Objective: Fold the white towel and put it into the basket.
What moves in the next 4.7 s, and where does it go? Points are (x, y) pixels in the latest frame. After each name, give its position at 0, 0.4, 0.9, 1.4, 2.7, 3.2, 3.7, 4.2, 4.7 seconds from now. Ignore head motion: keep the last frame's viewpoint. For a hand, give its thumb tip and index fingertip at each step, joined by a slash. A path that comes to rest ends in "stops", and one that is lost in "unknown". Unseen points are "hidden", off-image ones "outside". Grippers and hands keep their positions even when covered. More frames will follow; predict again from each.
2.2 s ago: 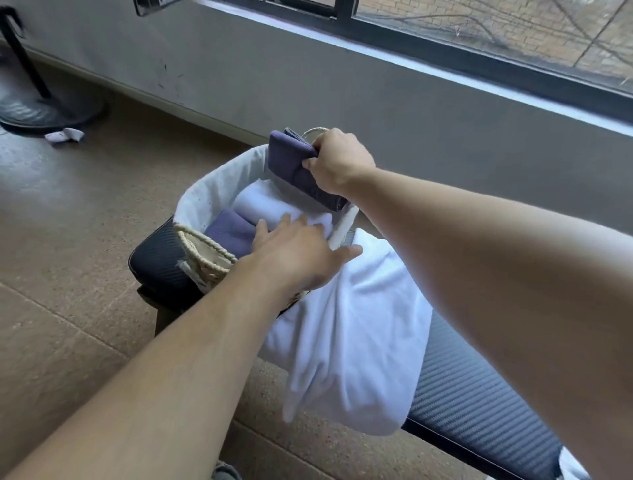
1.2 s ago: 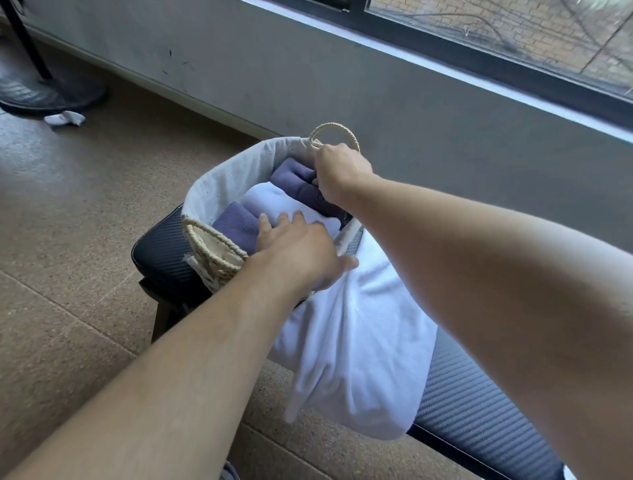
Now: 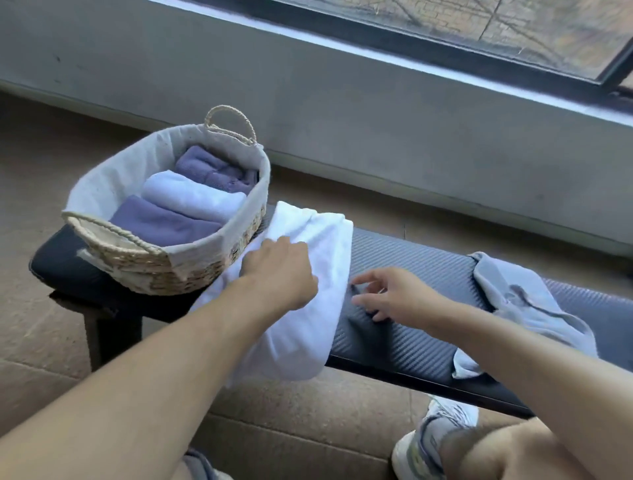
white towel: (297, 307) (311, 330) (358, 311) (358, 310) (356, 322) (375, 323) (368, 306) (379, 311) (381, 313)
left hand: (314, 273)/(300, 254) (338, 282)/(337, 275) (328, 278)/(294, 255) (328, 263)/(344, 263) (393, 240)/(372, 269) (373, 307)/(394, 278) (381, 260)/(378, 257) (389, 266)/(389, 264) (390, 265)/(392, 265)
right hand: (351, 301)/(352, 288) (338, 281)/(342, 289) (407, 302)/(414, 298) (379, 273)/(388, 289) (362, 302)/(367, 281) (393, 274)/(388, 275) (396, 278)/(399, 247) (393, 278)/(396, 270) (390, 273)/(387, 269)

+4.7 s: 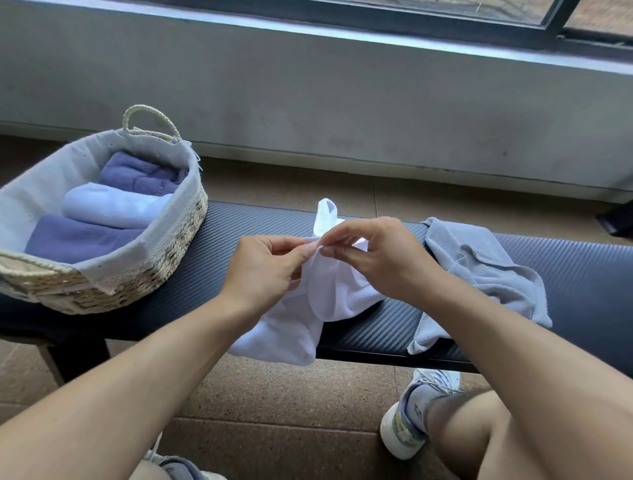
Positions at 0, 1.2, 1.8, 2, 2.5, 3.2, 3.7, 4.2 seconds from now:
white towel: (309, 295) (323, 289) (280, 297) (269, 294) (269, 303) (329, 350) (325, 322) (334, 338)
left hand: (318, 245)/(322, 244) (314, 239)/(316, 244) (230, 204)/(238, 211) (208, 201)/(215, 210) (202, 203)/(210, 213) (236, 210)/(236, 230) (219, 212)/(222, 226) (236, 228)/(232, 244)
right hand: (321, 252)/(318, 249) (332, 249)/(339, 243) (359, 263)/(366, 260) (358, 281)/(364, 274) (379, 318)/(385, 302) (504, 446)/(518, 394) (449, 301)/(477, 287) (457, 298)/(494, 272)

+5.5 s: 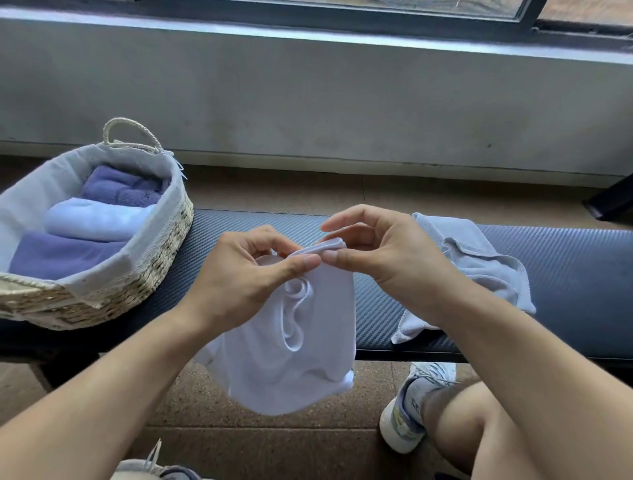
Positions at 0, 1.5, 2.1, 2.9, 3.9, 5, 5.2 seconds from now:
white towel: (295, 332) (312, 321) (317, 324) (307, 313) (303, 314) (292, 314) (298, 307)
left hand: (316, 259)/(309, 259) (334, 257)/(311, 254) (324, 281)/(318, 276) (295, 257)/(284, 262) (304, 254)/(283, 238) (210, 220)/(196, 225) (209, 213)/(190, 222)
right hand: (325, 258)/(326, 234) (322, 275)/(314, 257) (373, 278)/(356, 269) (420, 270)/(410, 278) (343, 251)/(327, 230) (357, 326)/(363, 336) (398, 324)/(384, 332)

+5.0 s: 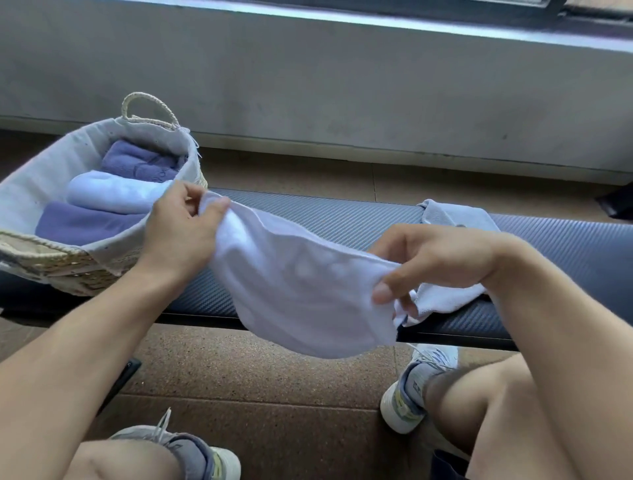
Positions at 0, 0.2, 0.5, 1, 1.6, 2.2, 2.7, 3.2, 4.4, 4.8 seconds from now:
white towel: (307, 287) (314, 279) (302, 363) (317, 301) (330, 297) (320, 322) (321, 321) (325, 322) (317, 312) (347, 302)
left hand: (228, 195)/(214, 199) (228, 187)/(208, 196) (256, 268)/(229, 266) (273, 227)/(242, 225) (266, 221)/(242, 221) (328, 259)/(315, 247) (325, 267)/(312, 248) (339, 267)/(315, 245) (306, 237)/(298, 219) (303, 254)/(308, 223)
right hand: (371, 298)/(377, 308) (414, 293)/(399, 302) (381, 311)/(378, 302) (388, 246)/(401, 263) (405, 234)/(397, 231) (329, 273)/(334, 269) (335, 254)/(339, 251) (331, 263)/(334, 256) (370, 276)/(387, 266) (386, 249)/(409, 230)

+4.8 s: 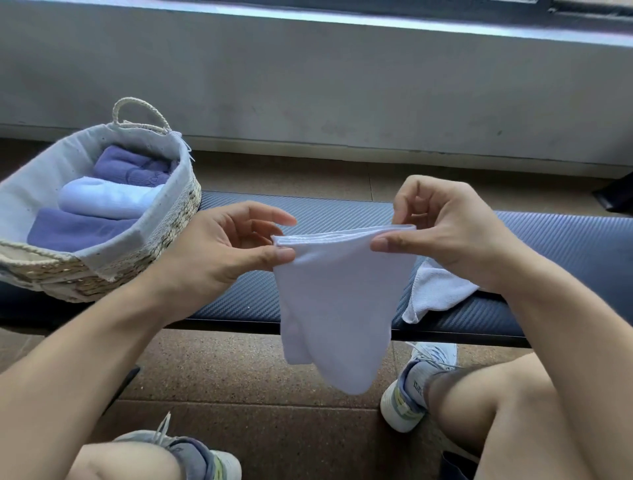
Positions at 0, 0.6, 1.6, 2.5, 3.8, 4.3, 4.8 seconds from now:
white towel: (337, 302) (317, 327) (331, 261) (324, 265) (329, 285) (332, 286) (316, 189)
left hand: (292, 255)/(297, 224) (331, 264)/(316, 236) (255, 244)/(238, 226) (267, 275)/(246, 256) (266, 250)/(252, 238) (276, 270)/(245, 258) (252, 189)/(214, 192)
right hand: (375, 248)/(398, 228) (304, 273)/(325, 267) (397, 217)/(399, 210) (352, 252)/(344, 229) (372, 246)/(384, 241) (376, 251)/(391, 246) (385, 184)/(401, 175)

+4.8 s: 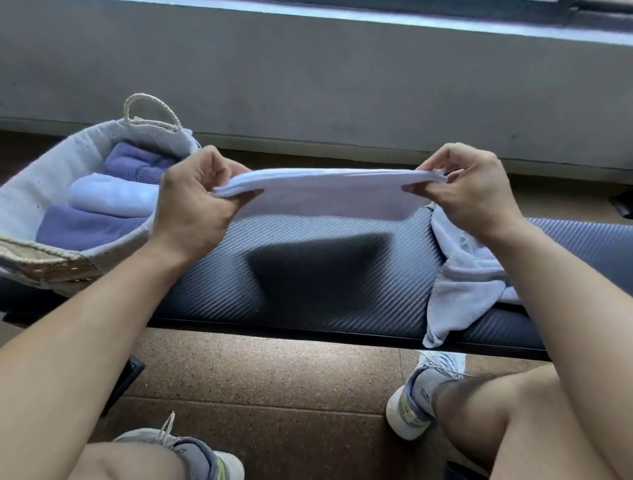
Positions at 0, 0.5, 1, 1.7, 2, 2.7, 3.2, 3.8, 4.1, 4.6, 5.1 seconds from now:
white towel: (329, 191) (323, 253) (325, 261) (324, 261) (326, 261) (327, 262) (327, 261) (322, 250) stops
left hand: (264, 190)/(226, 193) (248, 286)/(242, 269) (261, 303)/(237, 286) (246, 280)/(253, 281) (256, 286)/(257, 275) (256, 280)/(248, 267) (252, 231)/(235, 241) (264, 229)/(260, 192) (280, 301)/(273, 281) (261, 281)/(260, 283) (239, 289)/(245, 284)
right hand: (401, 187)/(418, 178) (407, 259)/(403, 256) (405, 274)/(410, 270) (413, 292)/(407, 274) (402, 290)/(406, 276) (404, 282)/(411, 279) (394, 226)/(404, 229) (373, 232)/(364, 201) (390, 280)/(391, 262) (407, 279)/(402, 275) (416, 273)/(420, 268)

